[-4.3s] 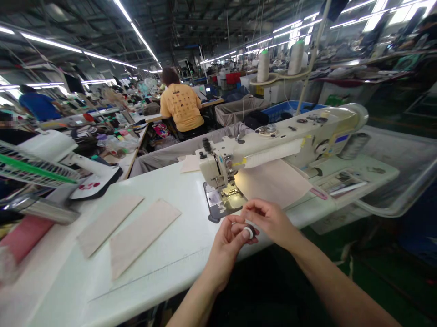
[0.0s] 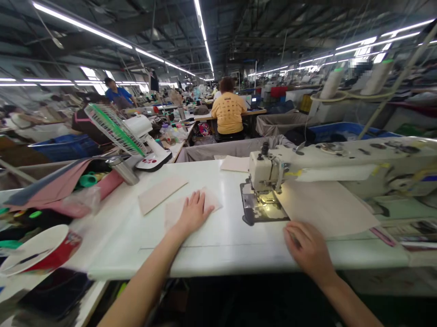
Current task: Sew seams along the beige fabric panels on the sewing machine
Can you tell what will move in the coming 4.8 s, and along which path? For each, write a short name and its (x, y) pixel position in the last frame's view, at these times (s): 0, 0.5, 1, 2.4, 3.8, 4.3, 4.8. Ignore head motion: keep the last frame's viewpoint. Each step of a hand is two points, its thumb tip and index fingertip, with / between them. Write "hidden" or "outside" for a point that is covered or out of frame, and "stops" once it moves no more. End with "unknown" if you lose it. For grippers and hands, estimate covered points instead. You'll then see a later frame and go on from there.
beige fabric panel: (191, 209) (226, 247) (227, 244) (231, 238) stops
purple thread snips: (384, 237) (384, 237) (384, 237) hidden (279, 235) (279, 271) (274, 248)
left hand: (212, 207)/(206, 195) (250, 262)/(250, 231) (249, 258)/(248, 229) (255, 209)/(254, 214) (251, 212)/(249, 218) (264, 244)/(265, 249) (264, 243)/(265, 249)
right hand: (287, 231)/(286, 231) (257, 219)/(241, 214) (269, 212)/(266, 217) (373, 223)/(375, 226) (276, 236)/(275, 232) (275, 271)/(270, 257) (271, 246)/(267, 246)

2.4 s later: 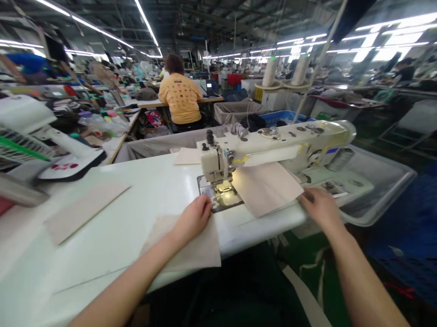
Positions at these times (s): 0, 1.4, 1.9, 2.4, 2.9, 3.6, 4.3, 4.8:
beige fabric panel: (183, 243) (183, 243) (183, 243) (183, 243) (183, 243) (183, 243) (183, 243) (188, 230)
purple thread snips: hidden (233, 224) (235, 258) (231, 238) (232, 238) (289, 217) (305, 191) (309, 198)
left hand: (210, 205)/(209, 210) (206, 209)/(205, 216) (220, 238)/(221, 242) (221, 237)/(221, 242) (214, 227)/(213, 231) (230, 205)/(227, 210) (264, 282)/(267, 278) (213, 223)/(217, 207)
right hand: (300, 194)/(301, 195) (231, 227)/(231, 223) (231, 260)/(227, 248) (227, 237)/(224, 238) (228, 239)/(231, 237) (280, 214)/(282, 210) (303, 188)/(303, 186) (216, 230)/(210, 224)

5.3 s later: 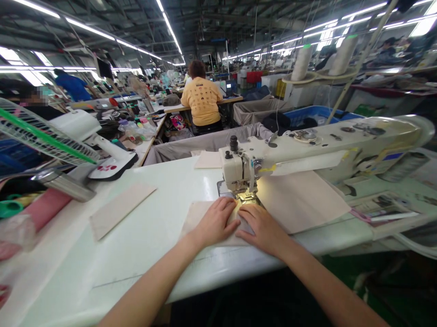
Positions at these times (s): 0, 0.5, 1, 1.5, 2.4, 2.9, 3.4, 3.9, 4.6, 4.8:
beige fabric panel: (215, 223) (214, 221) (214, 221) (211, 221) (209, 191) (208, 190) (205, 191) (203, 160) hidden hidden
left hand: (239, 222)/(240, 207) (238, 218)/(239, 204) (238, 218)/(238, 202) (239, 242)/(247, 232) (232, 207)/(238, 203) (231, 207)/(237, 199) (231, 209)/(237, 198) (219, 192)/(211, 180) (219, 204)/(220, 194) (218, 203)/(219, 193)
right hand: (237, 233)/(237, 219) (235, 226)/(235, 214) (235, 225)/(234, 213) (246, 246)/(242, 229) (235, 216)/(235, 208) (238, 223)/(236, 210) (238, 224)/(237, 212) (250, 216)/(247, 215) (279, 219)/(285, 220) (280, 212)/(286, 222)

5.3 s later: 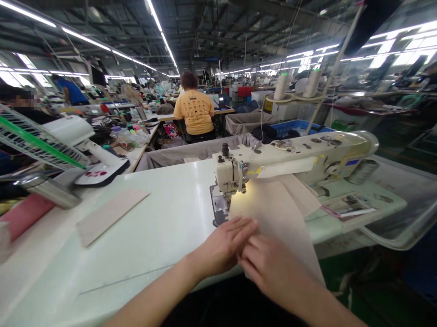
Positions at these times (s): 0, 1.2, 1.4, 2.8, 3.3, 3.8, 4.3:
beige fabric panel: (273, 232) (219, 235) (220, 235) (212, 242) (214, 241) (208, 224) (206, 221)
left hand: (247, 250)/(259, 234) (195, 234)/(191, 243) (196, 234)/(194, 242) (186, 233)/(184, 241) (196, 237)/(209, 231) (230, 225)/(231, 210) (229, 222)/(231, 207)
right hand: (244, 254)/(246, 259) (237, 227)/(233, 226) (239, 227)/(234, 228) (238, 228)/(237, 230) (238, 234)/(232, 228) (232, 221)/(225, 214) (231, 218)/(224, 211)

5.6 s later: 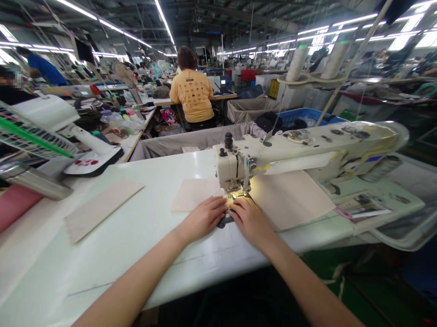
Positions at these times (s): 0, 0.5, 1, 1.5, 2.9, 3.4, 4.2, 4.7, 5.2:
beige fabric panel: (201, 195) (201, 187) (192, 195) (189, 200) (208, 221) (206, 218) (203, 200) (199, 188) (196, 172)
left hand: (224, 214)/(233, 209) (222, 201)/(230, 197) (214, 208)/(217, 196) (166, 196)/(156, 173) (224, 224)/(228, 203) (224, 222)/(227, 201) (224, 222)/(234, 210) (222, 205)/(230, 198) (222, 209)/(222, 196)
right hand: (232, 212)/(227, 209) (233, 218)/(230, 209) (237, 218)/(234, 219) (239, 216)/(237, 221) (231, 223)/(227, 209) (231, 222)/(227, 208) (232, 216)/(227, 211) (256, 202)/(253, 201) (260, 203)/(266, 208)

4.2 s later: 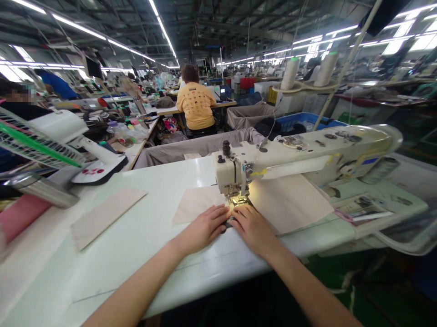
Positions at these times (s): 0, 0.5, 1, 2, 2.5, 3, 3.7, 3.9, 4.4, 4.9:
beige fabric panel: (203, 205) (200, 194) (197, 179) stops
beige fabric panel: (292, 203) (291, 201) (290, 199) (276, 220) (223, 275) (217, 237) (216, 238) (218, 237) (211, 235) (207, 226)
left hand: (225, 227)/(234, 215) (222, 210)/(231, 203) (223, 214)/(223, 201) (243, 240)/(253, 223) (188, 293)/(200, 283) (198, 236)/(196, 240) (195, 234)/(194, 240) (194, 236)/(192, 241) (234, 236)/(234, 216) (228, 230)/(231, 211)
right hand: (232, 221)/(228, 216) (255, 207)/(252, 205) (260, 208)/(266, 212) (258, 227)/(266, 236) (257, 311)/(231, 280) (241, 231)/(244, 210) (240, 229)/(234, 229) (240, 229)/(234, 230) (238, 232)/(229, 220) (234, 226)/(226, 215)

